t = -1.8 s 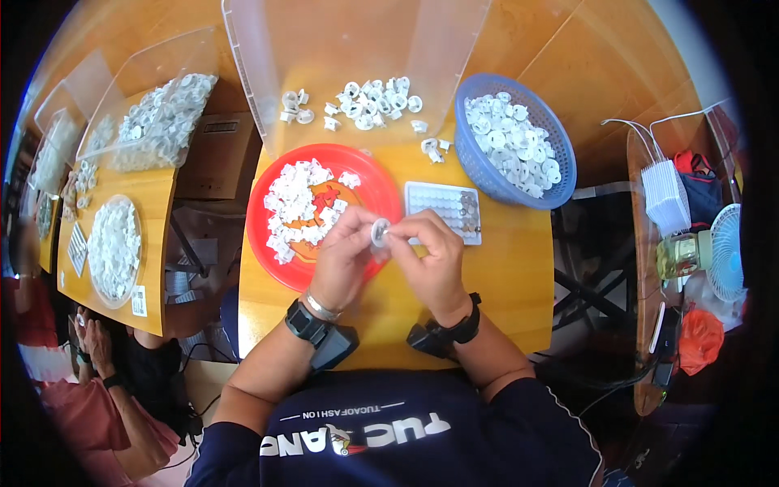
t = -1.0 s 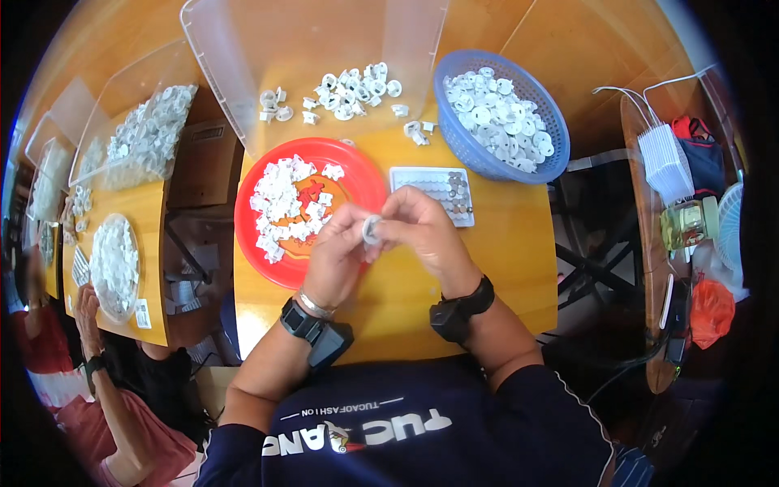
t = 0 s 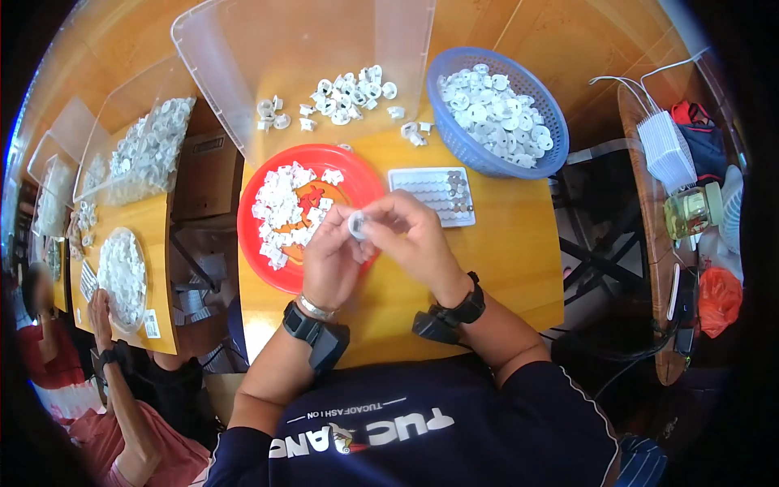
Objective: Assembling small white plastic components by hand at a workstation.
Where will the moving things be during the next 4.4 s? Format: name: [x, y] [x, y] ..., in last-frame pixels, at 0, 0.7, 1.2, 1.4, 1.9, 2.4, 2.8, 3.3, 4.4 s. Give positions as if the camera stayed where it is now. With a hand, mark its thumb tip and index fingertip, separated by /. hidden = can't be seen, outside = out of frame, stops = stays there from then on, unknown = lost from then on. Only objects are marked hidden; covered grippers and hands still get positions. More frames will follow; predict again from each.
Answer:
round white plastic housing: [358, 225] [355, 223] [351, 219] [299, 202] [299, 197] [303, 197] [305, 198] [306, 200] [328, 211]
small white plastic cap: [332, 177] [332, 177] [332, 177] [332, 177] [332, 174] [335, 178] [339, 181] [343, 185] [340, 192]
left hand: [346, 216]/[357, 218] [346, 218]/[353, 217] [341, 213]/[349, 214] [291, 204]/[297, 202] [286, 201]/[293, 196] [290, 200]/[298, 195] [294, 201]/[300, 197] [293, 204]/[300, 197] [311, 206]/[326, 206]
right hand: [369, 224]/[366, 218] [361, 227]/[358, 215] [359, 234]/[354, 217] [363, 207]/[359, 186] [338, 179]/[349, 171] [333, 177]/[346, 172] [337, 176]/[348, 176] [347, 180]/[348, 185] [349, 193]/[335, 179]

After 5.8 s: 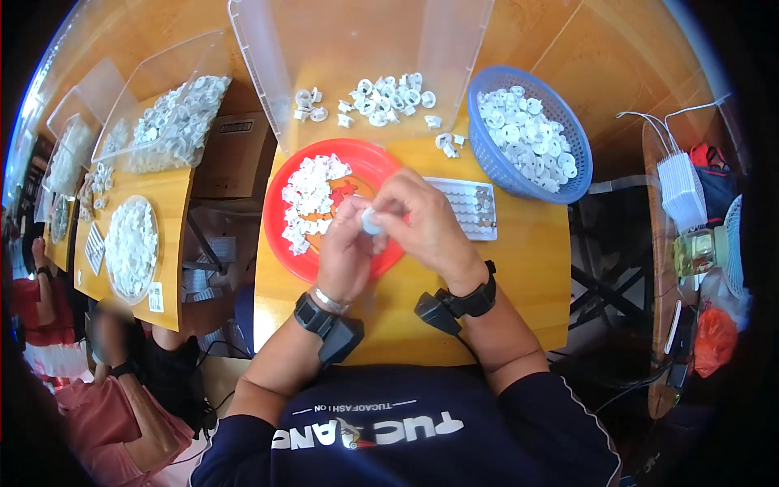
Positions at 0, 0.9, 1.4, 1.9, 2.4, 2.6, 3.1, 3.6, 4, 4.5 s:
round white plastic housing: [371, 220] [375, 210] [364, 205] [366, 207] [371, 210] [370, 209] [369, 212] [397, 186] [369, 122] [369, 122]
left hand: [359, 211]/[370, 208] [372, 213]/[381, 203] [359, 212]/[361, 196] [361, 214]/[361, 198] [364, 212]/[368, 203] [365, 215]/[368, 210] [360, 215]/[361, 212] [355, 207]/[359, 197] [385, 224]/[390, 218] [351, 205]/[358, 199]
right hand: [379, 216]/[383, 204] [383, 207]/[386, 203] [374, 210]/[370, 204] [373, 214]/[374, 208] [379, 216]/[378, 208] [375, 216]/[376, 208] [373, 217]/[376, 210] [408, 186]/[405, 179] [456, 146]/[455, 135] [422, 126]/[424, 115]

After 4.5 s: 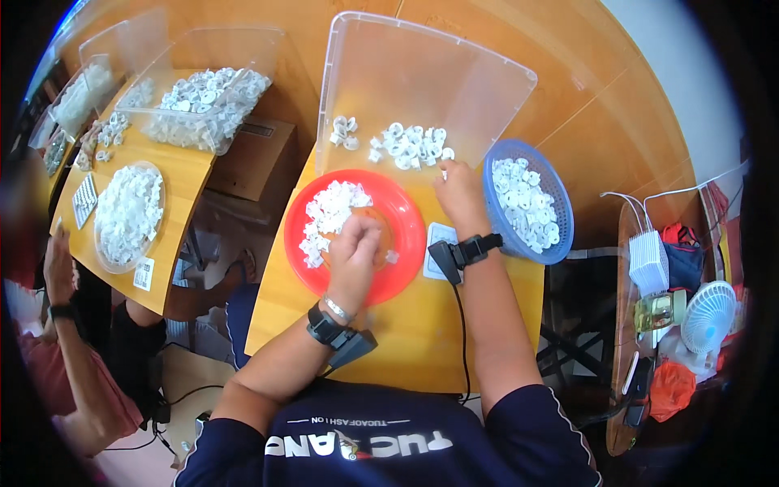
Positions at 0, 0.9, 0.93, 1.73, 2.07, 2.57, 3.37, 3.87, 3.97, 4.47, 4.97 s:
round white plastic housing: [444, 174] [378, 219] [376, 221] [373, 228] [380, 234] [382, 228] [344, 210] [351, 211] [352, 213] [377, 229] [377, 230]
left hand: [372, 233]/[379, 229] [367, 221]/[377, 220] [367, 223]/[377, 221] [358, 221]/[375, 217] [367, 226]/[385, 228] [365, 221]/[378, 224] [326, 206]/[337, 193] [335, 210]/[343, 201] [338, 212]/[346, 203] [359, 228]/[370, 218] [360, 227]/[369, 222]
right hand: [437, 177]/[440, 168] [386, 225]/[383, 209] [384, 228]/[381, 212] [379, 239]/[381, 213] [370, 249]/[386, 226] [369, 241]/[388, 220] [375, 247]/[377, 242] [373, 243]/[376, 241] [378, 242]/[380, 241] [479, 255]/[481, 252] [460, 263]/[464, 258]

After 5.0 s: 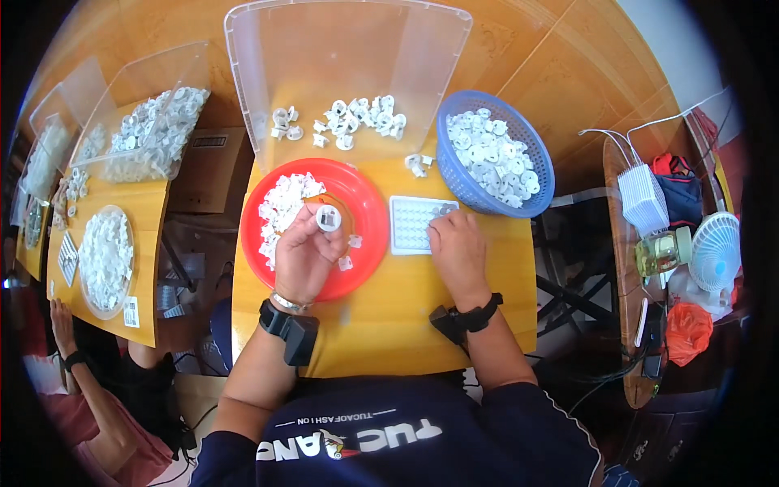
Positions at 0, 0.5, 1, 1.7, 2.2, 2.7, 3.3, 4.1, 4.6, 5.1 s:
round white plastic housing: [327, 218] [342, 226] [347, 230] [360, 245] [356, 238] [356, 237] [342, 226] [351, 232] [353, 233] [357, 238]
left hand: [311, 218]/[321, 211] [327, 221]/[338, 223] [332, 227]/[344, 226] [351, 236]/[358, 236] [343, 229]/[354, 230] [346, 230]/[355, 230] [325, 221]/[334, 218] [335, 226]/[346, 225] [342, 226]/[350, 228] [347, 231]/[352, 231]
right hand: [434, 232]/[436, 226] [402, 221]/[403, 220] [368, 223]/[367, 219] [370, 245]/[373, 238] [366, 234]/[366, 230] [362, 233]/[365, 231] [441, 210]/[442, 207] [379, 231]/[378, 224] [371, 235]/[372, 231] [368, 237]/[370, 235]

